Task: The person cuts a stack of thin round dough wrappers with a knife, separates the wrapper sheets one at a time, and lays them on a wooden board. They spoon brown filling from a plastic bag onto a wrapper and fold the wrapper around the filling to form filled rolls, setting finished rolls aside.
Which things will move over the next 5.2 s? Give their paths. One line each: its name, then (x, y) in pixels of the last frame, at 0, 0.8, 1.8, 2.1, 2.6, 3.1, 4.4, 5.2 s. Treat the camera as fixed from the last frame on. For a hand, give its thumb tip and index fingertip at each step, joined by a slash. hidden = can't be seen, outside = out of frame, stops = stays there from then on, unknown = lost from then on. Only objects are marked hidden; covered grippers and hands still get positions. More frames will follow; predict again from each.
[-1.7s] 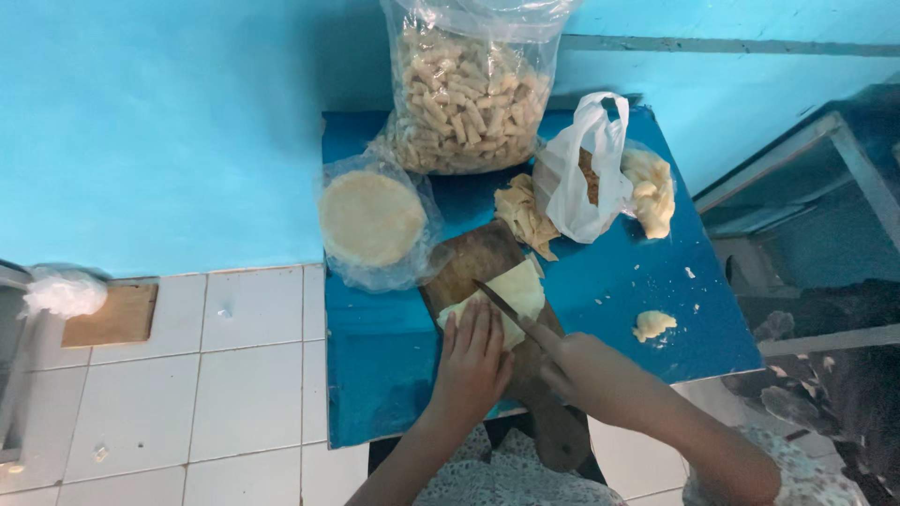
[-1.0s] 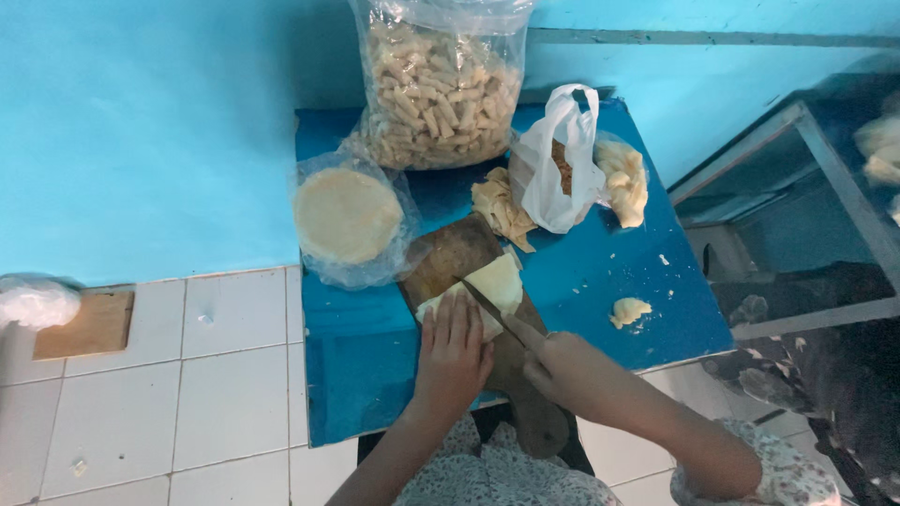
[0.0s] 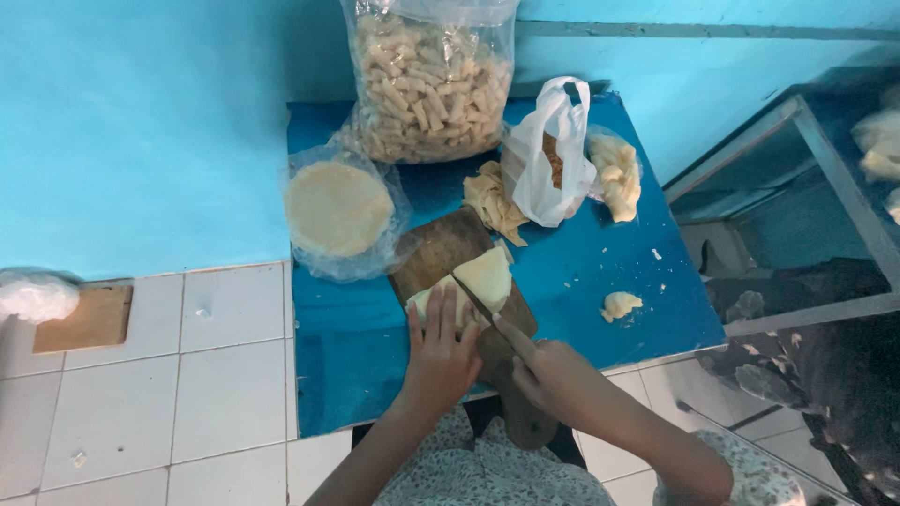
kitchen knife with wooden handle: (495, 323) (506, 340) (514, 358) (509, 346) (595, 384) (558, 302) (596, 331) (596, 331)
wedge-shaped stack of dough wrappers: (442, 304) (442, 304) (442, 304) (434, 299) (438, 301) (451, 300) (473, 329) (483, 298)
wedge-shaped stack of dough wrappers: (487, 275) (487, 275) (487, 275) (487, 275) (487, 275) (487, 275) (529, 288) (573, 302)
left hand: (476, 348)/(469, 304) (475, 352)/(469, 306) (467, 335)/(462, 298) (458, 328)/(454, 284) (458, 334)/(453, 287) (459, 300)/(423, 265) (459, 313)/(449, 280) (520, 330)/(515, 270)
right hand: (517, 368)/(502, 313) (527, 388)/(511, 329) (527, 394)/(514, 344) (515, 373)/(503, 326) (610, 418)/(601, 358) (547, 324)/(562, 296) (509, 308)/(483, 267) (561, 315)/(544, 281)

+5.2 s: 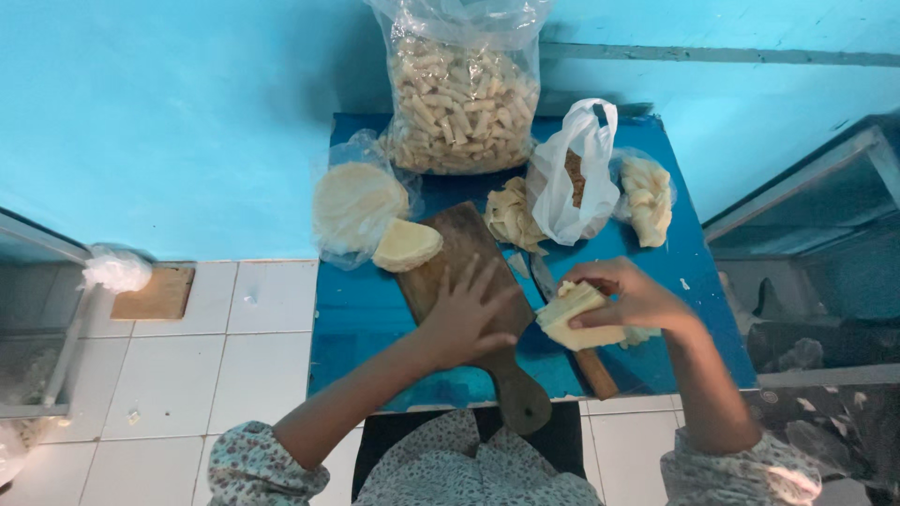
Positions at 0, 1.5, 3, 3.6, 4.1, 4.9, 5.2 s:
wooden cutting board: (467, 301) (497, 331) stops
wedge-shaped stack of dough wrappers: (579, 316) (439, 251) stops
thin triangular dough wrapper: hidden hidden (461, 247) (489, 324) (485, 328) (483, 335) (511, 331)
left hand: (524, 340)/(526, 280) (476, 325)/(470, 303) (432, 270)/(476, 264) (458, 323)/(492, 315) (465, 332)/(488, 319) (494, 359)/(489, 326) (460, 340)/(476, 332)
right hand: (568, 330)/(555, 294) (440, 262)/(431, 242) (487, 263)/(485, 249) (495, 351)/(499, 341) (490, 352)/(495, 348) (496, 346)/(494, 345) (541, 315)/(529, 312)

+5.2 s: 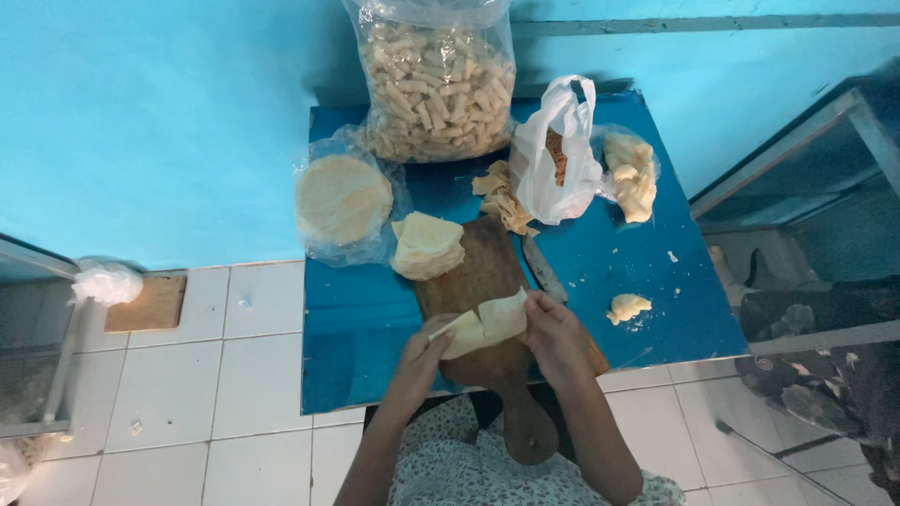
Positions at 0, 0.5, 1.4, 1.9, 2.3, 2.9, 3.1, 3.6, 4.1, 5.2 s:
thin triangular dough wrapper: (502, 315) (503, 302) (491, 273) stops
thin triangular dough wrapper: hidden hidden hidden (437, 345) (447, 314) (460, 328) (480, 317) (479, 323) (499, 291) (493, 287)
thin triangular dough wrapper: hidden hidden hidden hidden hidden hidden (449, 320) (450, 302) hidden hidden
thin triangular dough wrapper: hidden hidden hidden hidden hidden hidden (422, 327) (406, 312) stops
left hand: (452, 327)/(468, 318) (465, 313)/(481, 297) (475, 283)/(481, 235) (439, 366)/(429, 335) (440, 327)/(438, 307) (452, 332)/(447, 304) (422, 328)/(419, 304) (470, 325)/(475, 308) (491, 298)/(489, 274) (467, 291)/(460, 268)
right hand: (530, 297)/(518, 295) (509, 319)/(516, 310) (498, 264)/(508, 250) (475, 328)/(481, 302) (461, 326)/(468, 303) (482, 321)/(479, 318) (506, 302)/(497, 302) (502, 335)/(509, 306) (507, 287)/(511, 276) (512, 276)/(520, 262)

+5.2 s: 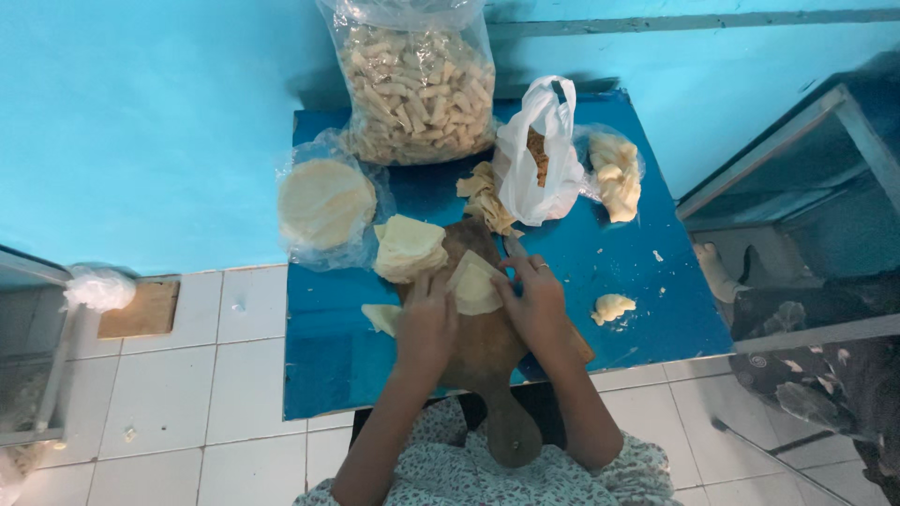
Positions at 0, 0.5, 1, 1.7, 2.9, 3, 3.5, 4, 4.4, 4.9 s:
thin triangular dough wrapper: hidden (437, 312) (486, 327) (479, 305) stops
thin triangular dough wrapper: (381, 318) (381, 318) (381, 318) (381, 318) (404, 326) (439, 341) (490, 343) (493, 344) (470, 349) (487, 351)
left hand: (451, 295)/(444, 271) (424, 303)/(420, 297) (464, 346)/(463, 336) (463, 318)/(462, 284) (390, 312)/(393, 312) (426, 323)/(432, 324) (474, 351)/(472, 340) (457, 345)/(457, 324) (457, 339)/(480, 332) (461, 340)/(487, 333)
right hand: (495, 279)/(503, 265) (477, 306)/(478, 298) (518, 303)/(485, 306) (494, 305)/(497, 295) (486, 338)/(487, 319) (477, 357)/(478, 324) (489, 354)/(490, 340) (509, 341)/(505, 334) (510, 347)/(511, 322) (502, 369)/(496, 359)

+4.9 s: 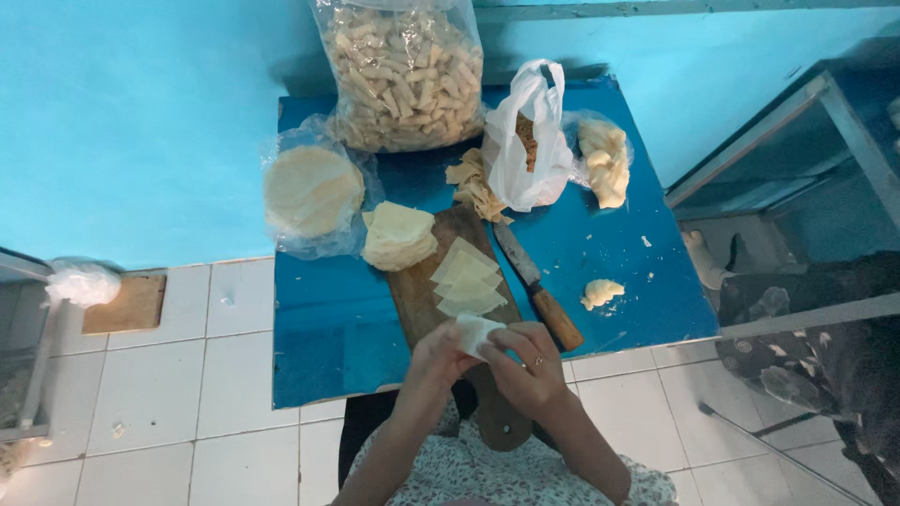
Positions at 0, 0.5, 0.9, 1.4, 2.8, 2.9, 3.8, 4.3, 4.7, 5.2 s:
thin triangular dough wrapper: (477, 335) (463, 324) (469, 328) (475, 327) (474, 324) (469, 316) (472, 304) stops
left hand: (452, 325)/(478, 318) (472, 342)/(461, 312) (476, 348)/(463, 320) (481, 343)/(471, 319) (472, 329)/(475, 313) (464, 311)/(461, 302) (557, 120)/(490, 82) (498, 118)/(506, 125) (541, 145)/(553, 108) (542, 164)/(546, 118)
right hand: (493, 353)/(487, 343) (480, 351)/(494, 337) (488, 344)/(498, 331) (495, 341)/(510, 328) (481, 311)/(474, 306) (479, 300)/(475, 296) (488, 125)/(520, 85) (548, 131)/(554, 112) (546, 144)/(536, 125) (546, 126)/(533, 109)

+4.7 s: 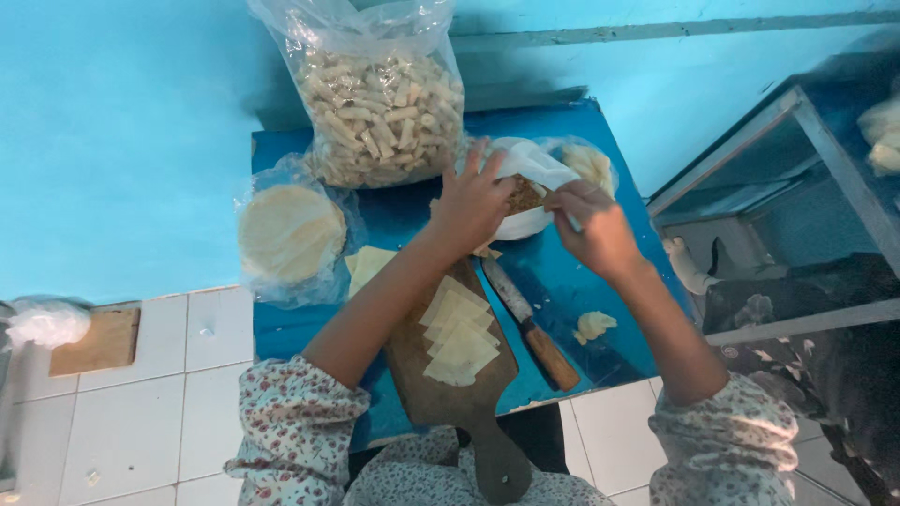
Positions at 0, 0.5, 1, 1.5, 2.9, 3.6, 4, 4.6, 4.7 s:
left hand: (529, 193)/(540, 155) (531, 210)/(533, 164) (474, 378)/(475, 341) (462, 384)/(448, 348) (463, 387)/(448, 363) (461, 387)/(446, 363) (470, 398)/(455, 361) (480, 403)/(462, 356) (481, 403)/(462, 356)
right hand: (535, 194)/(524, 178) (533, 172)/(519, 156) (540, 183)/(533, 176) (502, 264)/(498, 236) (608, 367)/(593, 334) (608, 362)/(591, 340) (552, 358)/(529, 343) (496, 335)/(467, 322) (498, 334)/(474, 315)

